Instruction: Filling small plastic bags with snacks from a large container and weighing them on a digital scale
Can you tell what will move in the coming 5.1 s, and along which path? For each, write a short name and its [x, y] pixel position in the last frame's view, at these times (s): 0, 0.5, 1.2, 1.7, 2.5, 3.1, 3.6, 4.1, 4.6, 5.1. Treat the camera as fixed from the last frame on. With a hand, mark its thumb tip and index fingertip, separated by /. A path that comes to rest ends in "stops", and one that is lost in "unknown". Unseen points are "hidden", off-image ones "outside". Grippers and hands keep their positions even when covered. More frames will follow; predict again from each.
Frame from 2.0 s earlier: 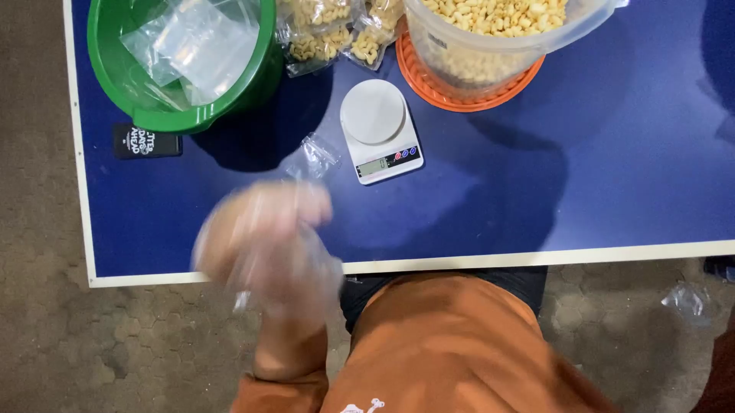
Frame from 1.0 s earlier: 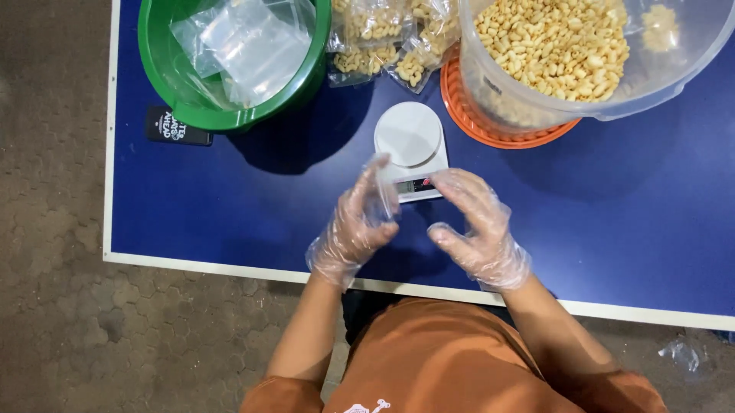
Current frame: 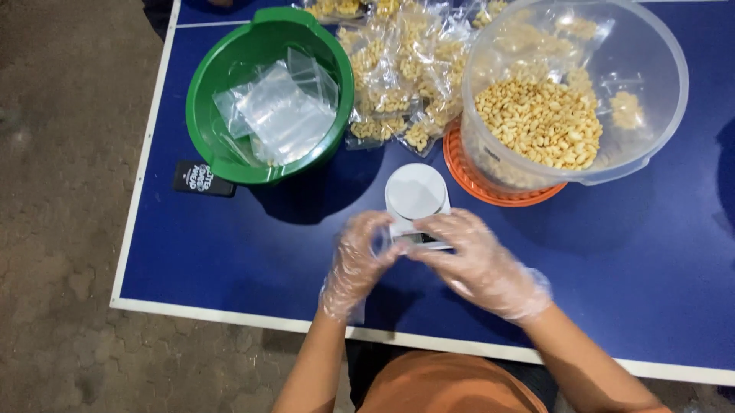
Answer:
small clear plastic bag: [390, 237] [362, 158] [364, 160] [366, 162] [366, 159] [361, 157] [364, 159] [361, 161] [367, 157] [368, 156]
left hand: [405, 245]/[390, 220] [372, 145]/[362, 140] [374, 150]/[367, 146] [379, 153]/[369, 141] [379, 146]/[374, 140] [366, 149]/[354, 130] [381, 152]/[356, 133] [378, 152]/[360, 137] [378, 148]/[370, 135] [380, 148]/[374, 134]
right hand: [430, 259]/[411, 253] [552, 166]/[540, 131] [554, 190]/[557, 179] [519, 138]/[517, 144] [487, 95]/[466, 81] [377, 157]/[343, 129] [495, 49]/[491, 55] [521, 138]/[514, 136] [509, 122]/[511, 130] [562, 63]/[539, 61]

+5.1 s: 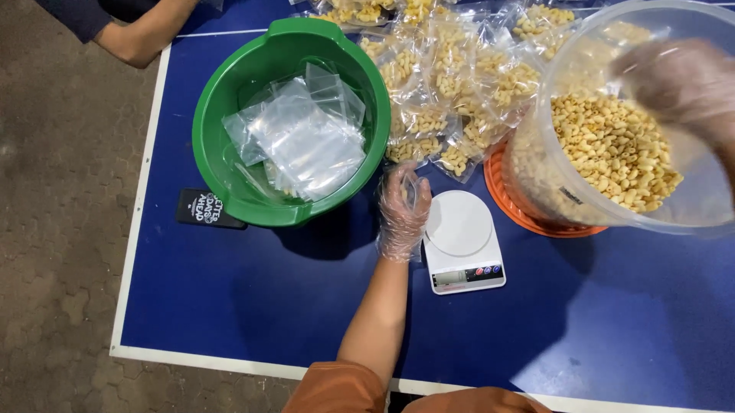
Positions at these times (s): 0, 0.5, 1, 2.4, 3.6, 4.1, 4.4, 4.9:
small clear plastic bag: [409, 190] [413, 194] [407, 191] [409, 189] [410, 192] [409, 198] [415, 196] [425, 198]
left hand: [422, 181]/[415, 165] [432, 183]/[423, 174] [431, 183]/[421, 169] [429, 177]/[420, 161] [418, 181]/[419, 167] [416, 187]/[411, 178] [427, 185]/[425, 182] [450, 184]/[439, 169]
right hand: [644, 81]/[609, 77] [446, 213]/[425, 215] [408, 189]/[407, 188] [464, 223]/[460, 221] [502, 386]/[493, 365] [548, 363]/[570, 334] [570, 353]/[549, 341] [494, 256]/[493, 249]

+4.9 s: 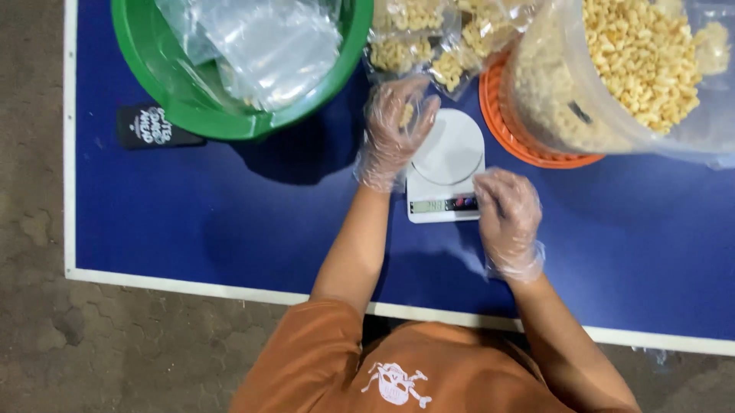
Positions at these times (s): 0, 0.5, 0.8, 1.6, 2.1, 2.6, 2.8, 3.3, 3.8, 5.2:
small clear plastic bag: [408, 115] [389, 100] [385, 96] [381, 106] [406, 94] [422, 108] [432, 112] [437, 115] [438, 122] hidden
left hand: [438, 98]/[427, 78] [412, 90]/[403, 66] [408, 93]/[396, 61] [396, 93]/[396, 69] [428, 82]/[432, 56] [460, 99]/[455, 81] [473, 108]/[469, 83] [473, 120]/[470, 90] [477, 131]/[480, 98] [458, 163]/[473, 110]
right hand: [477, 185]/[477, 178] [550, 57]/[546, 54] [625, 9]/outside [580, 37]/[594, 41] [605, 13]/[601, 11] outside [478, 87]/[459, 58] [483, 93]/[417, 34] [448, 96]/[404, 19] [449, 182]/[459, 174]

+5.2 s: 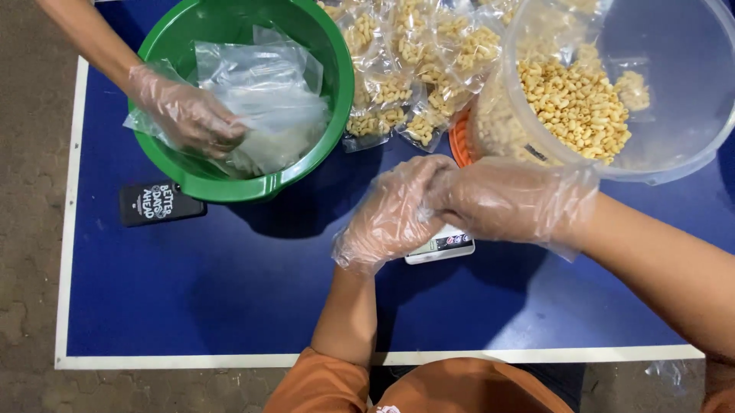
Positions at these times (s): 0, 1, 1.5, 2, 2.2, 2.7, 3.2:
small clear plastic bag: hidden [381, 160] [384, 159] [418, 166] [430, 177] [437, 180] [436, 183]
left hand: [447, 208]/[453, 163] [390, 150]/[380, 126] [393, 146]/[386, 120] [443, 155]/[443, 127] [458, 173]/[452, 158] [471, 178]/[472, 155] [462, 194]/[456, 175]
right hand: [442, 225]/[449, 218] [551, 99]/[556, 107] [563, 76]/[561, 85] [576, 29]/[574, 71] [465, 167]/[428, 146] [471, 157]/[462, 124] [435, 199]/[417, 134]

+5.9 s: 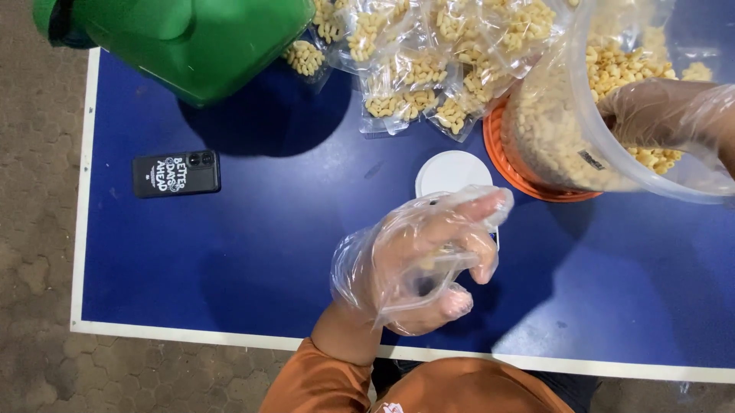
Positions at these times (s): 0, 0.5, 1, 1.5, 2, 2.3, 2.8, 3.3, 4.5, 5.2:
small clear plastic bag: [423, 281] [418, 280] [447, 234] [413, 147] [417, 150] [417, 152] [411, 149] stops
left hand: [467, 294]/[491, 197] [449, 321]/[468, 171] [495, 237]/[473, 130] [425, 130]/[426, 108] [422, 136]/[423, 117] [431, 150]/[425, 119] [433, 149]/[424, 118] [421, 132]/[422, 114] [419, 130]/[414, 105] [425, 128]/[424, 118]

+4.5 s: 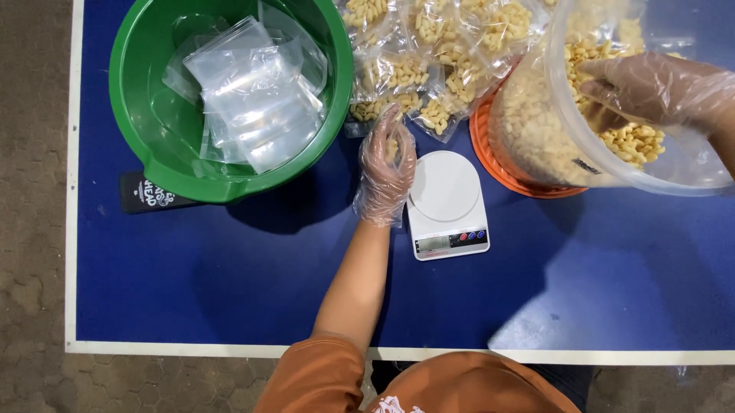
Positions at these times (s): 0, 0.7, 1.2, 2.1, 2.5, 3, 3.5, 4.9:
left hand: [402, 131]/[395, 106] [407, 128]/[406, 118] [414, 141]/[404, 139] [409, 137]/[408, 132] [419, 135]/[403, 117] [413, 136]/[404, 118] [408, 137]/[408, 126] [411, 134]/[407, 114]
right hand: [581, 85]/[577, 81] [581, 143]/[562, 125] [399, 142]/[389, 103] [628, 24]/[611, 27] [589, 136]/[569, 129] [594, 79]/[586, 66] [515, 122]/[494, 100] [588, 95]/[599, 73]

